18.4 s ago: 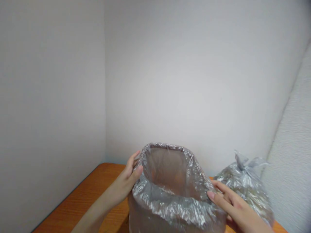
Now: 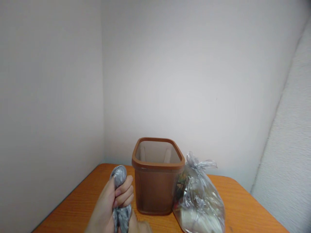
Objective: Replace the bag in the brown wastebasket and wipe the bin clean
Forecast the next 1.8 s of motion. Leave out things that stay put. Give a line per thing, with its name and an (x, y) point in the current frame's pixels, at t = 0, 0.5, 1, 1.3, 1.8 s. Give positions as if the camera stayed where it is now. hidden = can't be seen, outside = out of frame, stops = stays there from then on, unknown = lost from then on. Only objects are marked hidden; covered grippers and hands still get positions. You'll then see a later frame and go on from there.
empty translucent gray bin liner: (121, 201) (84, 204) (60, 207) (50, 208) (57, 215)

